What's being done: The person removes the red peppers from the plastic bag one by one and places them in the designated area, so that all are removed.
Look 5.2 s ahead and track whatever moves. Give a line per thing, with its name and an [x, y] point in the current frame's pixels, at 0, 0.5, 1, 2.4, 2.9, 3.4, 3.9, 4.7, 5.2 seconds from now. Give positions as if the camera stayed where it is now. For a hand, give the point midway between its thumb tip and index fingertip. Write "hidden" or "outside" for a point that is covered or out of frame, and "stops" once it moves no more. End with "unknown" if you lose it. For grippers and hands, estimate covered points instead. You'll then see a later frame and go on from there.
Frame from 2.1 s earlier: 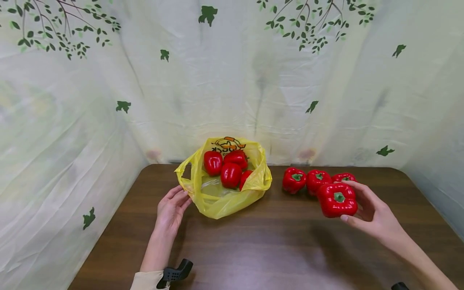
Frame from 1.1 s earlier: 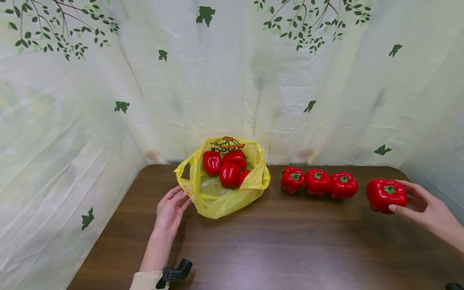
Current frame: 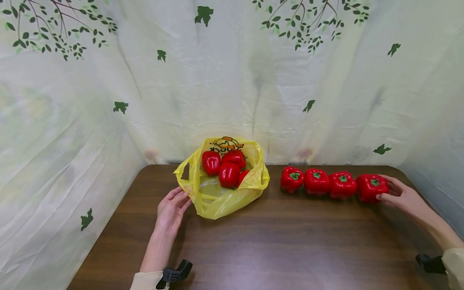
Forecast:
right hand: [369, 185] [365, 183] [374, 183] [331, 171] [287, 170] [242, 166] [228, 170] [231, 174] [233, 178]

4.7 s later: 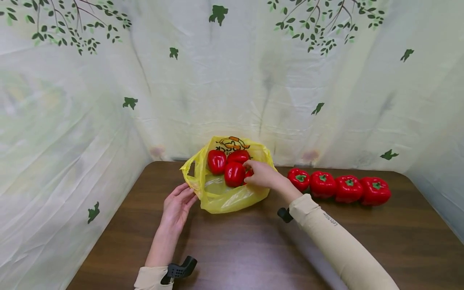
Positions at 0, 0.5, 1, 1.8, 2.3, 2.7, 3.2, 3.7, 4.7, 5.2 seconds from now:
red bell pepper: [249, 175] [247, 177] [246, 180] [245, 180] [239, 172] [236, 170] [261, 175] [285, 194] [300, 201] [298, 200]
right hand: [237, 173] [239, 178] [239, 182] [238, 180] [231, 168] [231, 162] [257, 167] [284, 184] [298, 194] [299, 195]

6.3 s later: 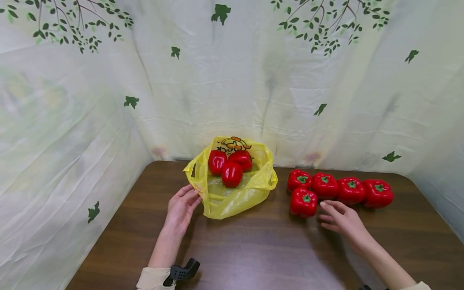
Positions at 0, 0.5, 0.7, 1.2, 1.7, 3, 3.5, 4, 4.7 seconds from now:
right hand: [315, 201] [314, 188] [299, 183] [254, 173] [231, 166] [225, 171] [223, 171] [222, 169] [234, 171]

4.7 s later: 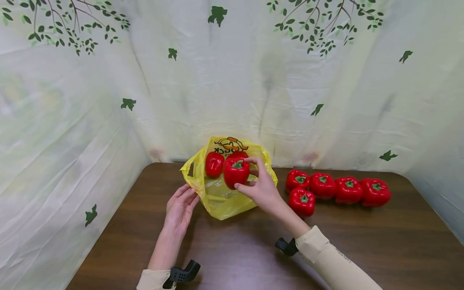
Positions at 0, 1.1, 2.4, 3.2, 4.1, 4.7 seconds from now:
red bell pepper: [236, 172] [301, 186] [335, 202] [331, 210] stops
right hand: [233, 172] [299, 188] [332, 201] [327, 209] stops

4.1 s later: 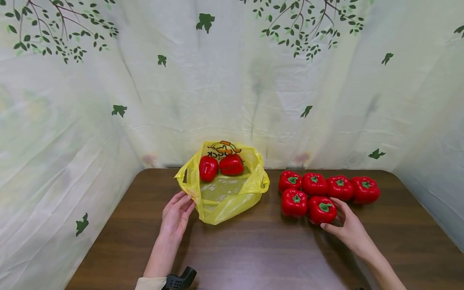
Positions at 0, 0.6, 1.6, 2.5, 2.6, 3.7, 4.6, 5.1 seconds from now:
right hand: [318, 210] [320, 208] [258, 190] [225, 165] [227, 163] [230, 169] [224, 176] [221, 181]

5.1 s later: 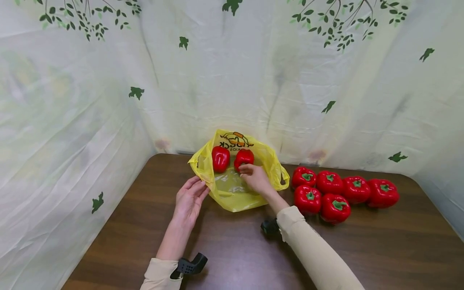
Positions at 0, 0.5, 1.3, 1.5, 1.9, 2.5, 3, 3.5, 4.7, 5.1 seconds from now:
red bell pepper: [244, 160] [244, 165] [242, 169] [244, 170] [244, 170] [241, 172] [238, 170] [239, 166] [277, 185] [310, 192]
right hand: [234, 172] [233, 174] [234, 167] [233, 167] [235, 167] [233, 170] [230, 168] [233, 165] [274, 185] [306, 192]

